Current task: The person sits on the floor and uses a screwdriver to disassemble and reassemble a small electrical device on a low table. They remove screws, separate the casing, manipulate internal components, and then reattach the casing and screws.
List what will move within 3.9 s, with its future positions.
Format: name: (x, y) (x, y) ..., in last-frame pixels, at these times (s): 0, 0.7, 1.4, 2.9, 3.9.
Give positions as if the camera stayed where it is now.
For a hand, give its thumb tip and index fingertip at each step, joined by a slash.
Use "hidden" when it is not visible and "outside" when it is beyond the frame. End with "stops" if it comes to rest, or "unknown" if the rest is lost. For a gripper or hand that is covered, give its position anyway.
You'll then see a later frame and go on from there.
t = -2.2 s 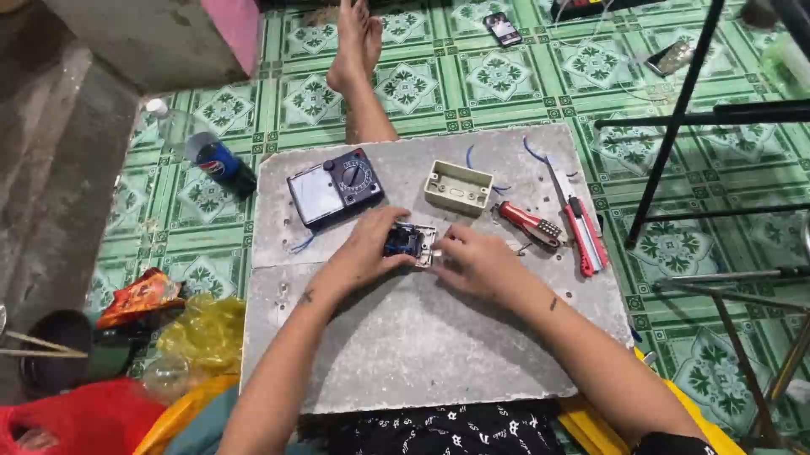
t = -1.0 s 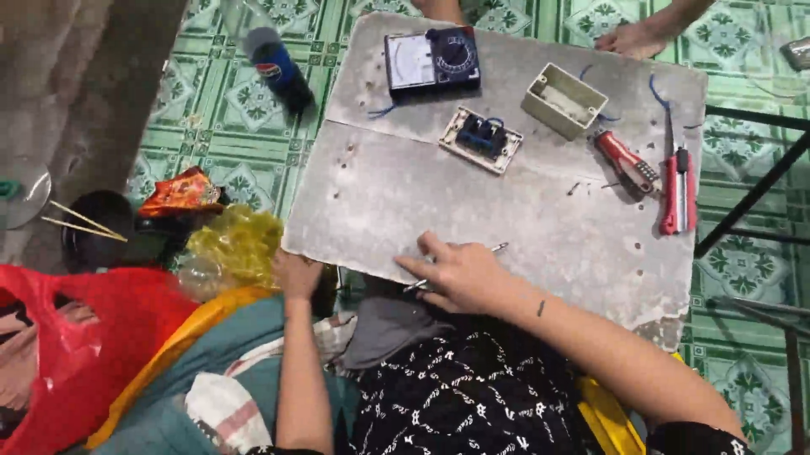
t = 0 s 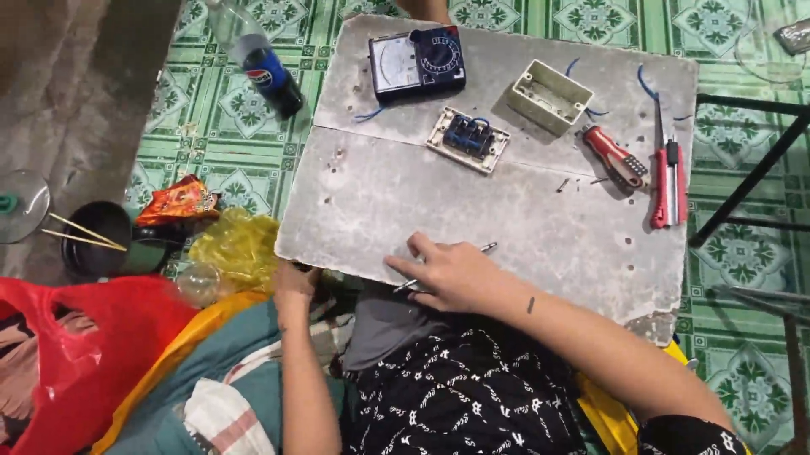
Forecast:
cream socket faceplate with black modules and blue wires: (468, 139) (468, 139) (473, 152) (465, 155) (463, 155)
thin metal screwdriver shaft: (445, 267) (461, 262) (511, 176) (512, 178) (536, 177)
left hand: (296, 294)/(293, 301) (249, 260)/(255, 272) (457, 168)/(478, 123) (465, 171)/(473, 120) (467, 171)/(460, 158)
right hand: (417, 301)/(393, 261) (423, 292)/(412, 261) (521, 189)/(514, 179) (502, 185)/(503, 170) (501, 174)/(508, 170)

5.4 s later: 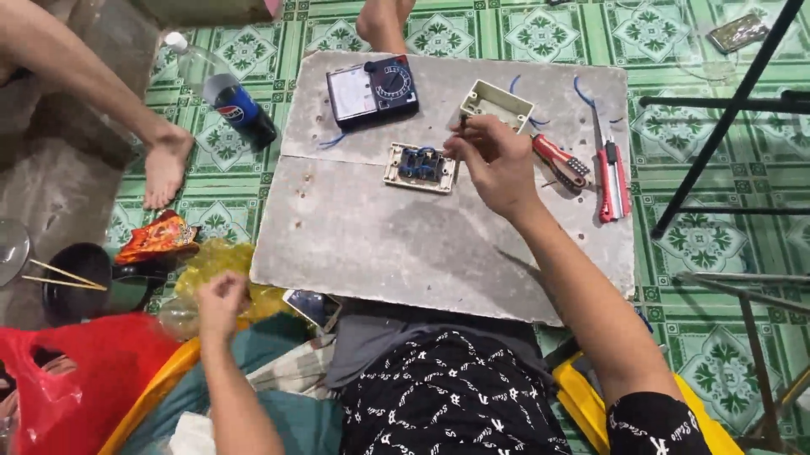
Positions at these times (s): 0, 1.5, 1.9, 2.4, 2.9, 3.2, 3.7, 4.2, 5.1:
cream socket faceplate with black modules and blue wires: (421, 168) (421, 168) (419, 168) (422, 162) (423, 177) (438, 169) (445, 175) (416, 172) (392, 164)
thin metal screwdriver shaft: (466, 136) (520, 153) (460, 170) (461, 170) (475, 157) (473, 176) hidden hidden (482, 149)
small black socket module: (434, 167) (434, 167) (435, 166) (437, 163) (436, 179) (447, 167) (458, 174) (472, 161) (447, 148)
left hand: (243, 278)/(245, 286) (303, 293)/(298, 287) (283, 285)/(272, 276) (282, 310)/(272, 301) (409, 204)/(408, 166) (434, 185)/(431, 147) (447, 184)/(442, 158) (419, 173)/(422, 153) (438, 154)/(447, 125)
right hand: (449, 136)/(453, 125) (516, 127)/(506, 105) (445, 182)/(453, 158) (445, 197)/(454, 165) (466, 168)/(468, 157) (456, 191)/(461, 160) (452, 194)/(457, 154) (469, 182)/(474, 143) (483, 153)/(476, 147)

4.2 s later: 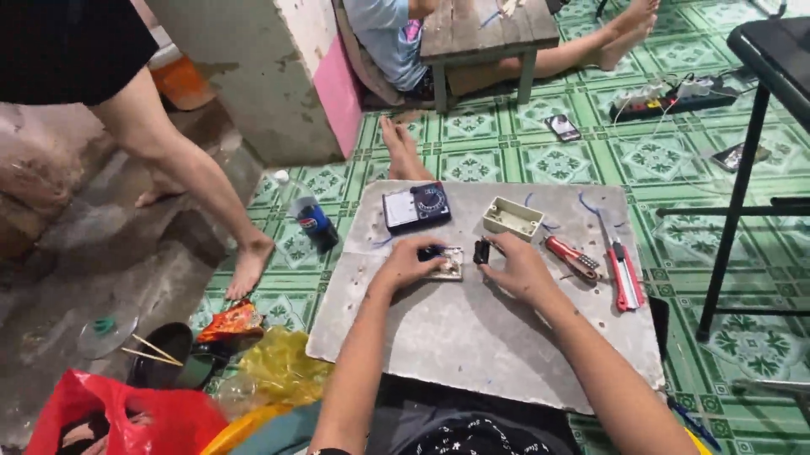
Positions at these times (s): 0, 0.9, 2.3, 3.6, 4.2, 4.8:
cream socket faceplate with black modules and blue wires: (437, 262) (415, 251) stops
thin metal screwdriver shaft: hidden (489, 243) (485, 261) (485, 259) (485, 258) (496, 260)
small black socket module: (481, 252) (458, 240) (454, 250) (453, 252) (455, 251) (470, 257)
left hand: (441, 264)/(444, 248) (455, 247)/(461, 225) (459, 260)/(464, 240) (453, 259)/(465, 242) (453, 260)/(465, 243) (465, 265)/(477, 250)
right hand: (484, 271)/(487, 239) (490, 246)/(484, 241) (486, 265)/(478, 259) (486, 267)/(482, 256) (485, 265)/(483, 255) (489, 272)/(488, 261)

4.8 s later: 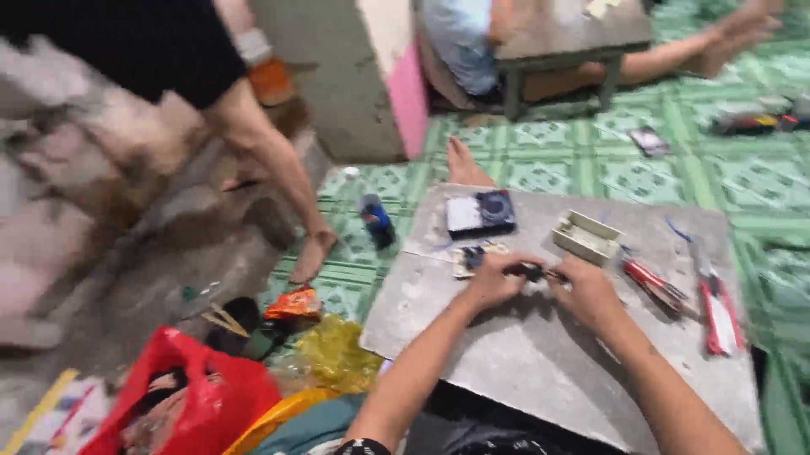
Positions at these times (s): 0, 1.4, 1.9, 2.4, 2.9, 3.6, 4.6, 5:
thin metal screwdriver shaft: (559, 277) (569, 276) (573, 277) (617, 289) (553, 269) (585, 272) (598, 275) (613, 290)
small black socket module: (533, 270) (542, 270) (544, 269) (554, 269) (556, 269) (558, 269) (562, 275) (562, 275)
white smartphone: hidden hidden hidden (388, 354) (388, 354) hidden (358, 284) (415, 270)
left hand: (526, 279)/(541, 264) (532, 278)/(542, 262) (536, 288)/(536, 270) outside/(499, 449) (410, 454)/(427, 453) (381, 390)/(378, 382) (372, 306)/(353, 284) (426, 284)/(408, 263)
right hand: (551, 289)/(551, 276) (557, 284)/(561, 273) (557, 283)/(555, 263) (556, 280)/(564, 266) (513, 266)/(512, 252) (560, 275)/(563, 263) (579, 283)/(580, 267) (573, 290)/(575, 274)

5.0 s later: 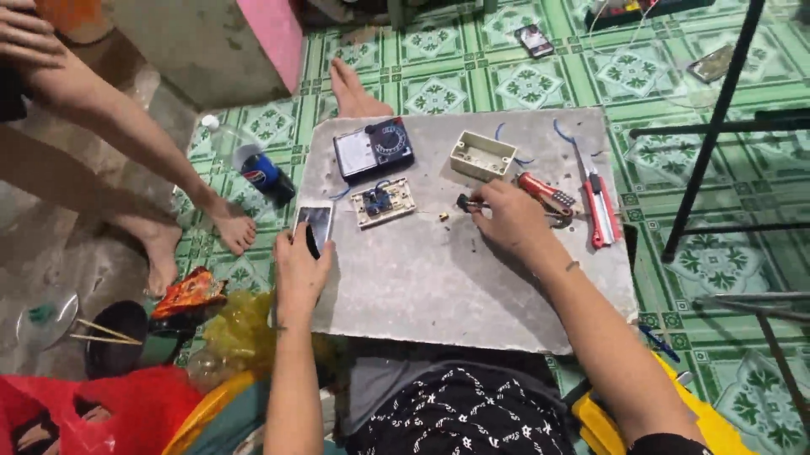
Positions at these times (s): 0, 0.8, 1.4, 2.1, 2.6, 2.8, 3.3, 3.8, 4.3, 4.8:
cream socket faceplate with black modules and blue wires: (383, 202) (383, 202) (383, 202) (383, 202) (383, 202) (383, 202) (383, 202) (383, 207) (400, 211) (401, 211)
thin metal screwdriver shaft: (513, 210) (478, 201) (479, 175) (485, 186) (479, 187) (481, 187) (482, 187) (429, 225) (438, 217) (435, 223)
white smartphone: (311, 233) (300, 246) stops
left hand: (330, 242)/(306, 224) (424, 226)/(416, 192) (459, 187)/(461, 161) (464, 192)/(464, 164) (459, 186)/(460, 173) (461, 188)/(462, 177) (445, 193)/(447, 177) (393, 202)/(392, 183) (398, 194)/(401, 190) (398, 195)/(397, 188)
right hand: (477, 218)/(478, 201) (465, 209)/(457, 193) (473, 180)/(466, 170) (476, 194)/(474, 171) (472, 197)/(471, 187) (476, 197)/(477, 188) (473, 196)/(474, 182) (439, 238)/(424, 227) (448, 229)/(442, 216) (437, 229)/(433, 226)

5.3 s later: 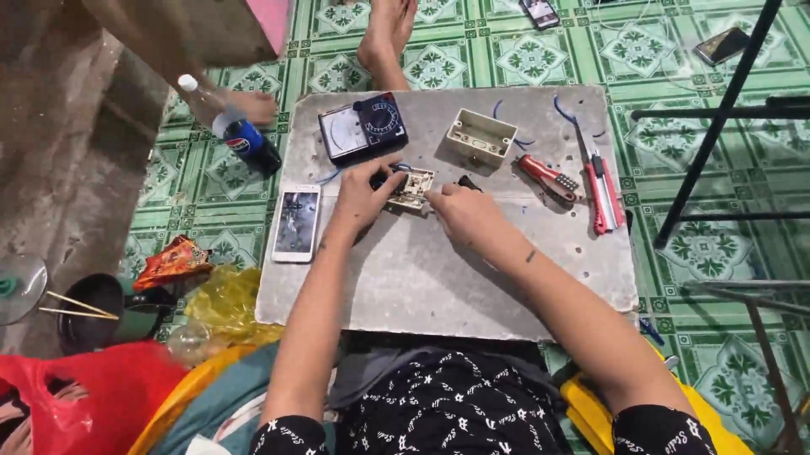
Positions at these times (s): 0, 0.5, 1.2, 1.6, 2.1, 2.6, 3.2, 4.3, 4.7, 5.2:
thin metal screwdriver shaft: (435, 202) (435, 202) (431, 202) (430, 203) (429, 206) (428, 202) (432, 205) (453, 193) (441, 191) (436, 195)
left hand: (403, 176)/(390, 183) (393, 195)/(392, 187) (396, 196)/(392, 191) (394, 196)/(392, 190) (395, 198)/(392, 191) (395, 196)/(391, 190) (396, 203)/(384, 194) (399, 204)/(384, 197) (399, 208)/(380, 191) (396, 193)/(393, 181)

